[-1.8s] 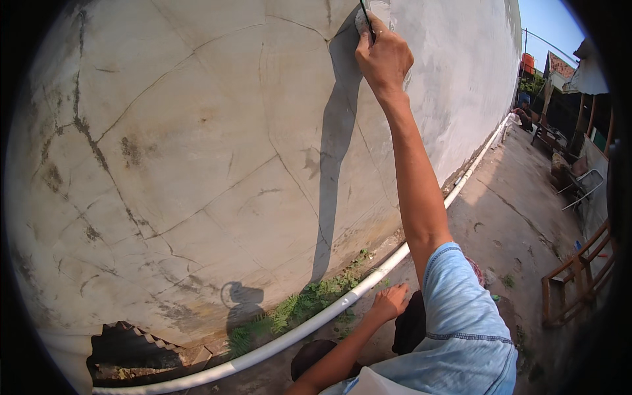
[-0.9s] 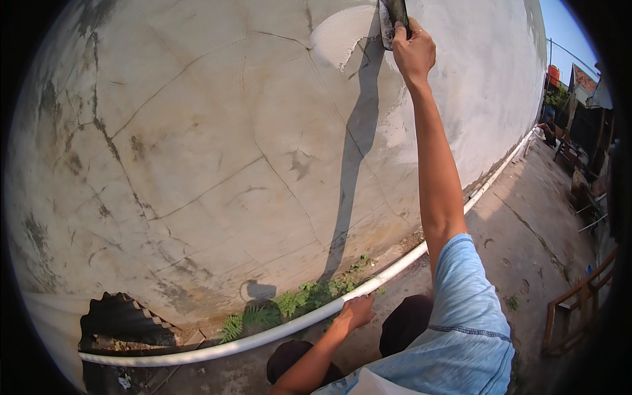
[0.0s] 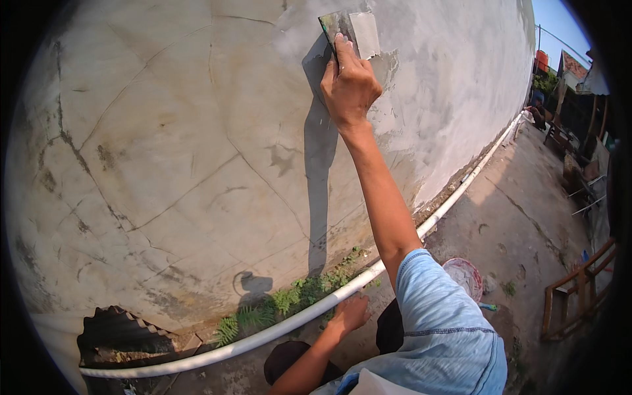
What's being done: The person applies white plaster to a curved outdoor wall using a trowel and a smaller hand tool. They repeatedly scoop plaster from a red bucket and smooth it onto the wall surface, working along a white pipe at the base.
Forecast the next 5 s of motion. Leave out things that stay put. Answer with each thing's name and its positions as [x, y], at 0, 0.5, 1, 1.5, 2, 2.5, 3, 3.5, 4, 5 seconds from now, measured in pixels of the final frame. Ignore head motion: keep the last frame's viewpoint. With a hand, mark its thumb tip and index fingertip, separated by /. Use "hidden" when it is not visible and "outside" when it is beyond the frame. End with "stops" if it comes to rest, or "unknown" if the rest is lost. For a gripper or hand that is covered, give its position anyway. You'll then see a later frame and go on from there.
flat rectangular plastering scraper: [338, 32] [402, 29] [273, 138] [346, 78] [408, 66] [342, 104] [311, 47] [364, 89] [288, 177] [297, 193]
left hand: [369, 314]/[365, 300] [368, 314]/[363, 304] [366, 317]/[361, 305] [366, 316]/[361, 304] [366, 316]/[360, 305] [368, 318]/[362, 307] [365, 317]/[360, 308] [366, 320]/[361, 307] [368, 323]/[365, 309] [367, 329]/[360, 315]
right hand: [331, 61]/[337, 36] [408, 38]/[406, 31] [305, 142]/[289, 133] [348, 108]/[348, 85] [414, 75]/[413, 69] [355, 124]/[354, 107] [313, 75]/[316, 54] [369, 103]/[367, 92] [294, 205]/[287, 184] [314, 212]/[300, 197]

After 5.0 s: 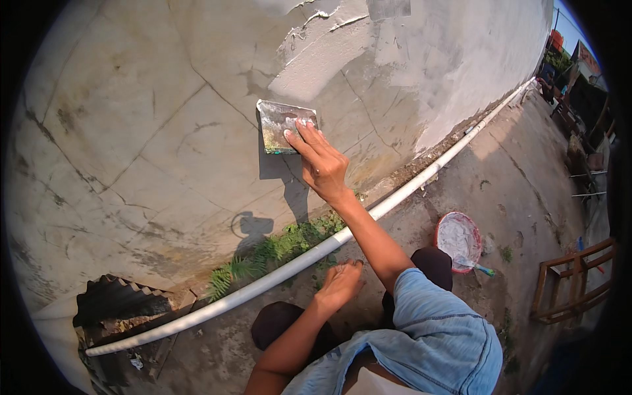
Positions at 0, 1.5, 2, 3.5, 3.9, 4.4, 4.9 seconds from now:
flat rectangular plastering scraper: [286, 126] [310, 114] [393, 66] [424, 53] [332, 133] [419, 73] [401, 123]
left hand: [363, 284]/[357, 267] [361, 285]/[357, 269] [360, 287]/[353, 270] [363, 288]/[357, 273] [364, 292]/[360, 275] [357, 295]/[353, 276] [361, 295]/[358, 280]
right hand: [306, 149]/[290, 130] [312, 146]/[308, 121] [399, 93]/[400, 70] [428, 72]/[430, 56] [341, 157]/[334, 135] [419, 89]/[421, 77] [398, 138]/[398, 128]

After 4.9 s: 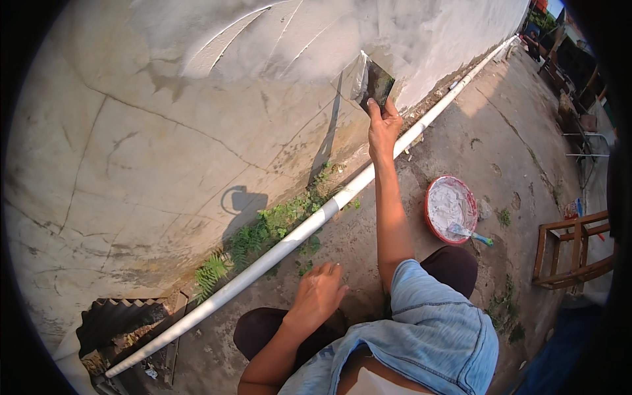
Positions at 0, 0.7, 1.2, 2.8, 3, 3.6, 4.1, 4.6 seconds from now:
flat rectangular plastering scraper: [373, 83] [365, 102] [309, 109] [280, 152] [375, 89] [333, 51] [386, 50] outside
right hand: [371, 101]/[370, 89] [367, 122]/[367, 109] [320, 135]/[311, 111] [300, 162]/[290, 141] [373, 107]/[374, 94] [328, 79]/[334, 56] [384, 64]/[390, 55] [351, 3]/outside

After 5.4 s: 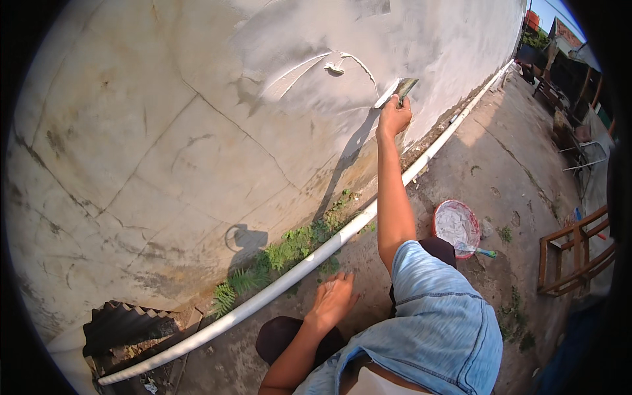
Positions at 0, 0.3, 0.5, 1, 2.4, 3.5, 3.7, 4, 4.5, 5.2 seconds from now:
flat rectangular plastering scraper: [398, 92] [351, 64] [248, 109] [346, 169] [396, 149] [410, 140] [406, 121] [407, 134] [409, 133] [393, 142]
right hand: [395, 95]/[403, 97] [340, 83]/[350, 67] [264, 144]/[256, 116] [356, 174]/[352, 169] [394, 151]/[397, 149] [407, 144]/[410, 143] [397, 128]/[405, 124] [404, 145]/[410, 137] [408, 135]/[409, 132] [391, 157]/[395, 148]

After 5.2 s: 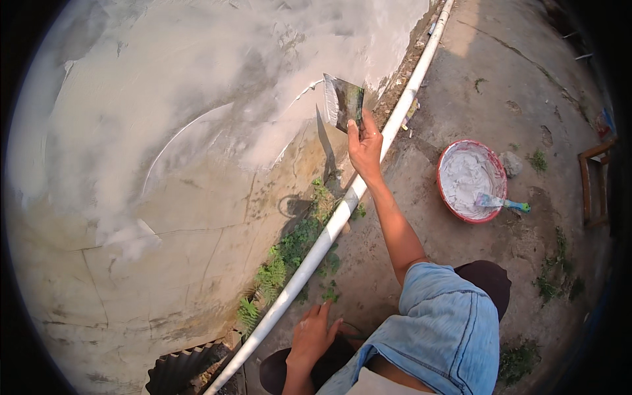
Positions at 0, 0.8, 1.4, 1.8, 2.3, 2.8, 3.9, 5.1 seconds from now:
flat rectangular plastering scraper: [344, 103] [263, 157] [287, 136] [351, 138] [331, 128] [320, 166] [384, 75] [382, 54]
right hand: [348, 125]/[350, 109] [293, 167]/[283, 152] [288, 163]/[286, 148] [349, 155]/[360, 147] [325, 147]/[334, 130] [327, 177]/[332, 164] [382, 78]/[391, 73] [376, 61]/[382, 58]

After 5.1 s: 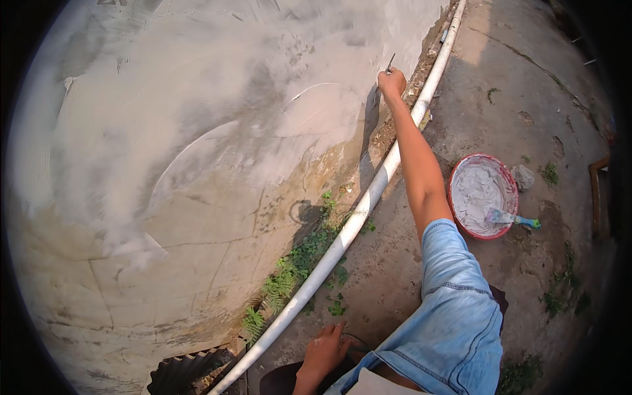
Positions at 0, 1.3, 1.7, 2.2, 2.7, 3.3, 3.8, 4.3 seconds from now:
flat rectangular plastering scraper: [390, 64] [416, 78] [343, 41] [397, 78] [331, 78] [378, 109] [247, 197] [291, 165]
left hand: [353, 340]/[344, 320] [355, 333]/[347, 313] [357, 340]/[348, 321] [353, 342]/[343, 321] [350, 346]/[341, 327] [349, 348]/[338, 329] [350, 346]/[340, 329] [346, 351]/[337, 331]
right hand: [385, 71]/[390, 68] [418, 80]/[426, 71] [336, 64]/[343, 40] [391, 94]/[399, 80] [325, 101]/[331, 76] [380, 118]/[389, 110] [286, 202]/[274, 187] [287, 190]/[288, 174]

